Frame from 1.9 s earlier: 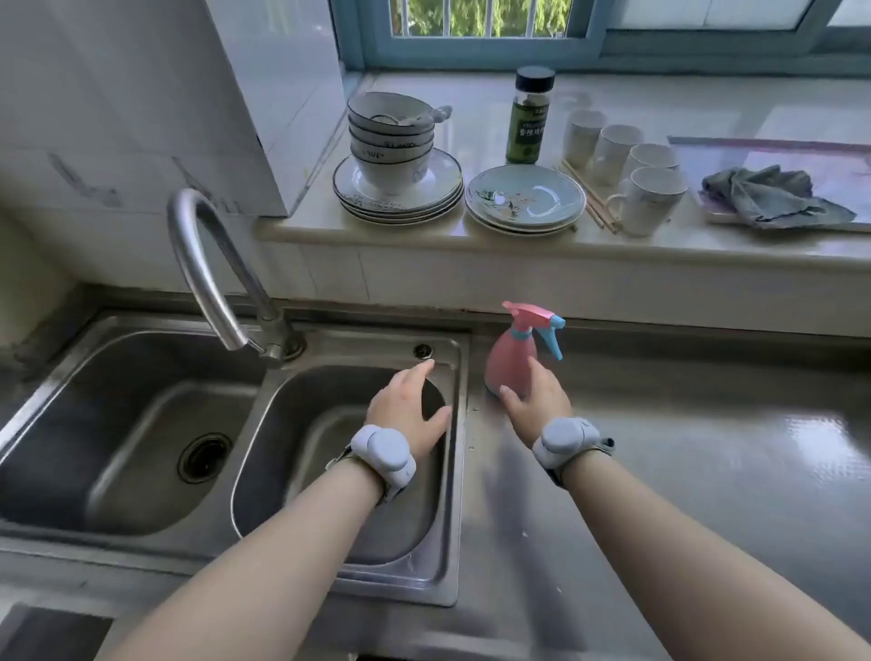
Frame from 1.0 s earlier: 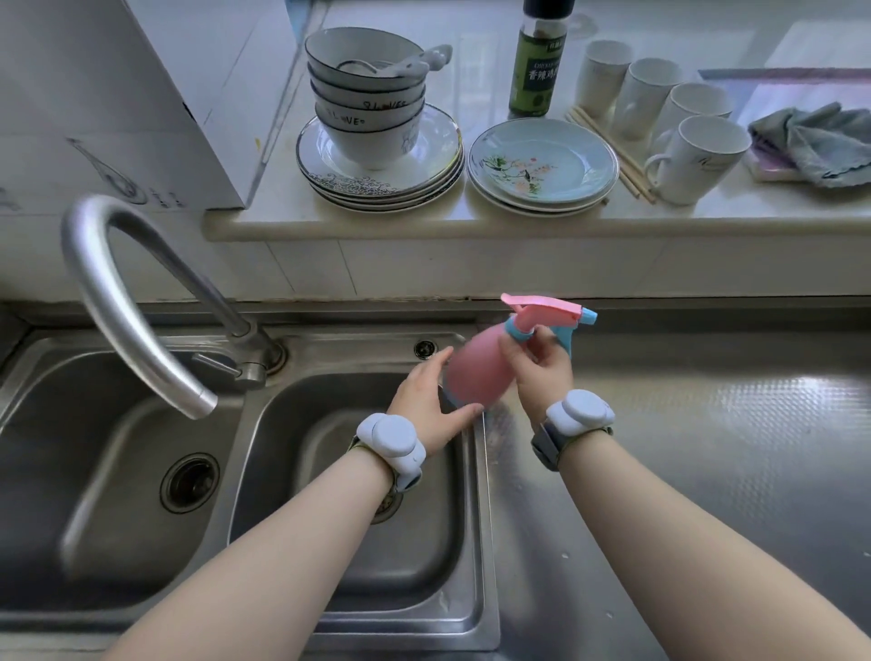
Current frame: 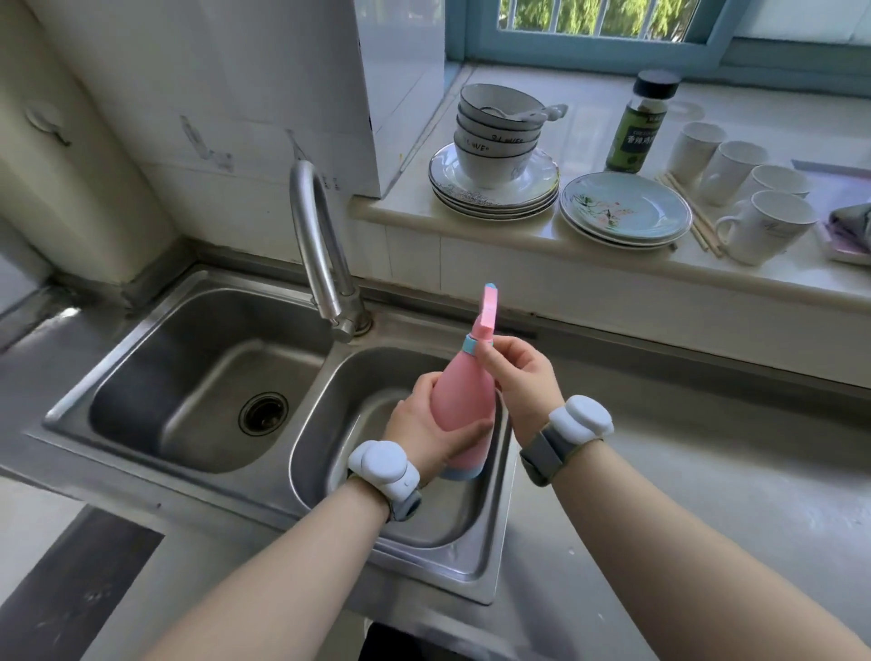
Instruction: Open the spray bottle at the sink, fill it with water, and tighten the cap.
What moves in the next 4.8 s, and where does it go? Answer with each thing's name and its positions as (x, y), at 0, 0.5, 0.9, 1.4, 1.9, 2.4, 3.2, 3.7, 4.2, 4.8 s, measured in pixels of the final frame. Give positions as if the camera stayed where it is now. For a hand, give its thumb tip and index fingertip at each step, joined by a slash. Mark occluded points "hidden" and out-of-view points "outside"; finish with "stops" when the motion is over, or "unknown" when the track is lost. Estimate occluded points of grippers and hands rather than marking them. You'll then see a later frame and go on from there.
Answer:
pink spray bottle body: (463, 406) (458, 420) (460, 417) (469, 417) (468, 422) (452, 430) (419, 435) (360, 423) (257, 390) (298, 375)
pink and blue trigger spray head: (486, 316) (469, 321) (469, 321) (491, 323) (489, 331) (512, 316) (519, 337) (387, 364) (241, 342) (261, 319)
left hand: (495, 424)/(458, 380) (486, 437)/(451, 393) (488, 433)/(452, 391) (498, 435)/(460, 390) (496, 441)/(458, 397) (475, 454)/(446, 407) (446, 455)/(409, 410) (371, 437)/(367, 394) (251, 393)/(283, 367) (288, 389)/(294, 336)
right hand: (474, 341)/(473, 346) (459, 354)/(465, 348) (469, 354)/(479, 327) (471, 352)/(483, 326) (472, 357)/(481, 335) (495, 349)/(502, 330) (504, 360)/(515, 342) (396, 388)/(394, 370) (297, 366)/(284, 355) (278, 368)/(318, 350)

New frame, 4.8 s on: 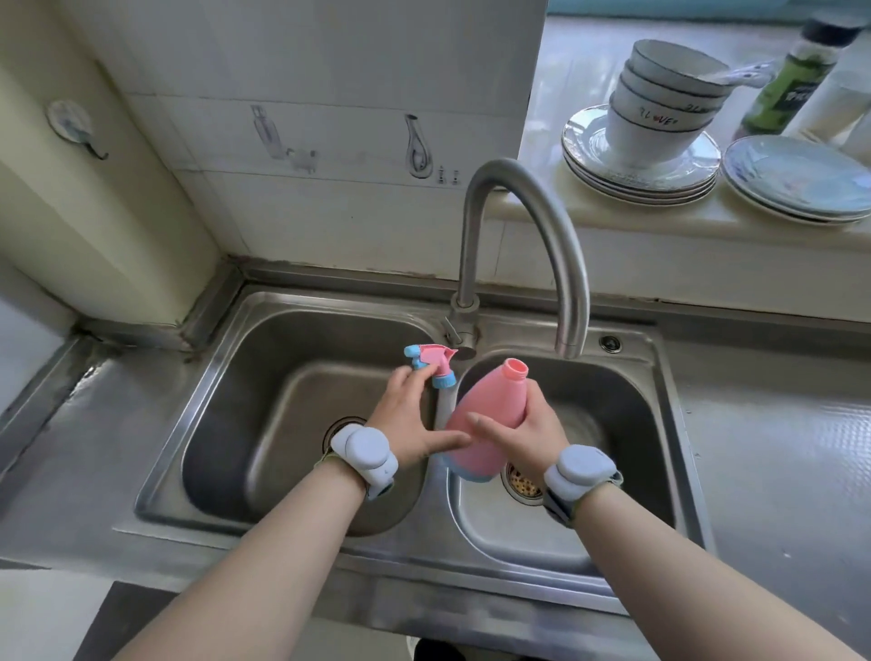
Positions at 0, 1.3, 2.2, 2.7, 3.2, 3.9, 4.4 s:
pink spray bottle body: (487, 420) (527, 446) (533, 433) stops
pink and blue trigger spray head: (434, 361) (448, 342) (459, 344) (463, 344) (466, 349) (470, 354) (470, 355)
left hand: (467, 436)/(440, 367) (448, 348)/(447, 310) (457, 344)/(449, 347) (451, 345)/(446, 350) (461, 353)/(445, 356) (451, 351)/(446, 349) (449, 349)/(447, 348)
right hand: (466, 416)/(493, 384) (504, 446)/(525, 402) (505, 432)/(531, 387) stops

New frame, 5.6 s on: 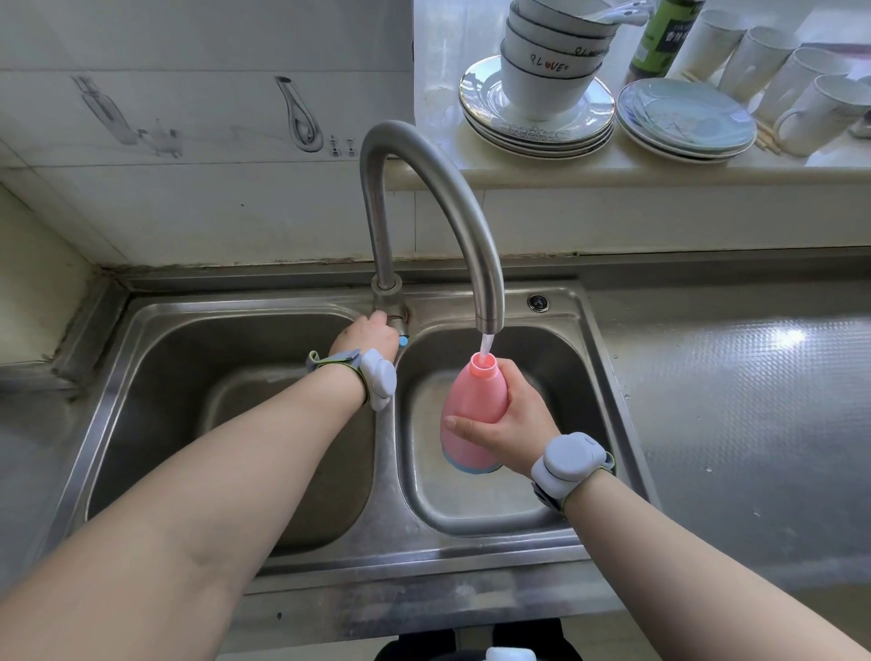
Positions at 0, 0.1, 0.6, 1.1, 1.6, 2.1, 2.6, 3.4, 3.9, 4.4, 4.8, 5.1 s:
pink and blue trigger spray head: (403, 341) (403, 341) (403, 341) (403, 343) (391, 328) (391, 336) (385, 339) (385, 333) stops
left hand: (380, 339)/(378, 336) (379, 340)/(378, 334) (381, 340)/(379, 333) (388, 350)/(380, 340) (386, 337)/(377, 327) (399, 346)/(398, 339) (389, 342)/(381, 336) (391, 334)/(378, 327) stops

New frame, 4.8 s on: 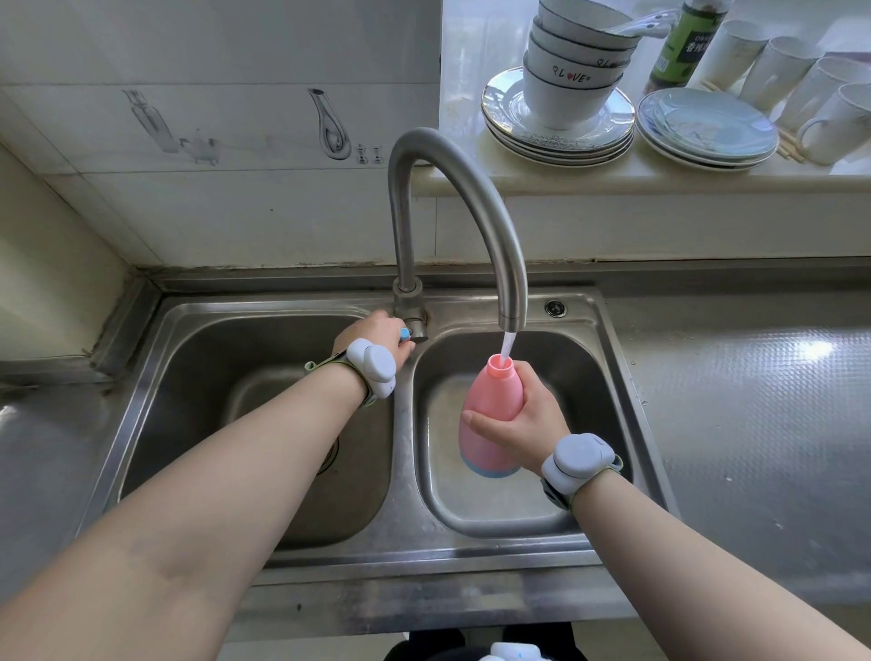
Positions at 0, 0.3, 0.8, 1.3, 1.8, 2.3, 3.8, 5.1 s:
pink spray bottle body: (491, 414) (492, 414) (492, 414) (491, 415) (492, 415) (492, 412) (511, 464) (651, 460)
pink and blue trigger spray head: (404, 334) (405, 333) (405, 334) (405, 333) (406, 332) (408, 328) (355, 277) (685, 357)
left hand: (410, 336)/(397, 330) (410, 336)/(397, 329) (409, 336)/(396, 330) (411, 334)/(396, 333) (411, 334)/(396, 332) (412, 332)/(395, 336) (336, 255)/(350, 267) (730, 410)/(663, 335)
right hand: (462, 415)/(485, 374) (463, 415)/(483, 373) (464, 414)/(484, 374) (463, 415)/(484, 374) (463, 416)/(484, 371) (464, 412)/(485, 369) (481, 473)/(491, 421) (619, 464)/(622, 390)

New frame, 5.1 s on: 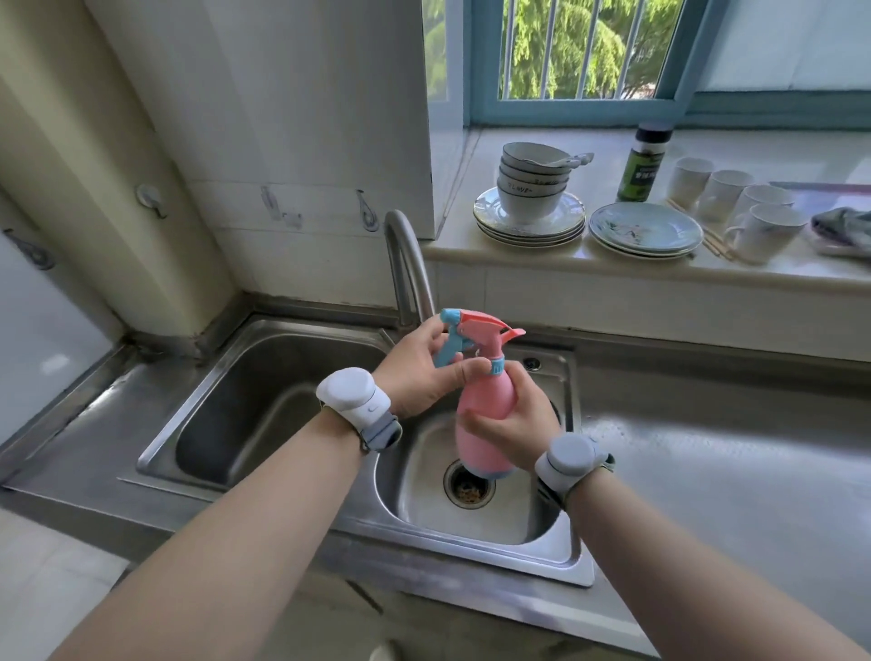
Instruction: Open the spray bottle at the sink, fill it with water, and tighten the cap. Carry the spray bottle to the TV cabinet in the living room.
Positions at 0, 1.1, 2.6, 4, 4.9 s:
pink spray bottle body: (486, 420) (512, 384) (505, 374) (471, 373) outside
pink and blue trigger spray head: (480, 333) (518, 283) (538, 276) (550, 310) outside
left hand: (495, 362)/(480, 324) (527, 417)/(507, 355) (521, 405)/(500, 349) (430, 352)/(456, 360) outside
right hand: (456, 412)/(477, 372) (520, 322)/(508, 319) (505, 300)/(494, 306) (504, 310)/(496, 329) outside

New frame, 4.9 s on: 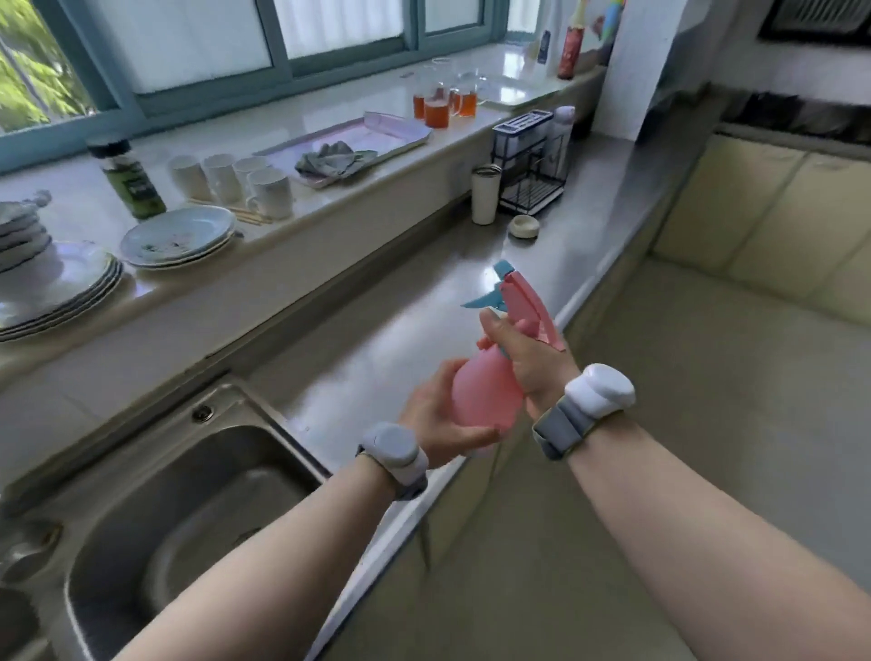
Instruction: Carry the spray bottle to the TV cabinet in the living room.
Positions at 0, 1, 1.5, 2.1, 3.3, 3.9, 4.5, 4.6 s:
pink spray bottle body: (487, 390) outside outside hidden hidden hidden hidden hidden
pink and blue trigger spray head: (519, 298) outside hidden hidden hidden hidden hidden hidden
left hand: (503, 433)/(477, 362) outside outside unknown
right hand: (477, 314)/(485, 320) outside outside unknown

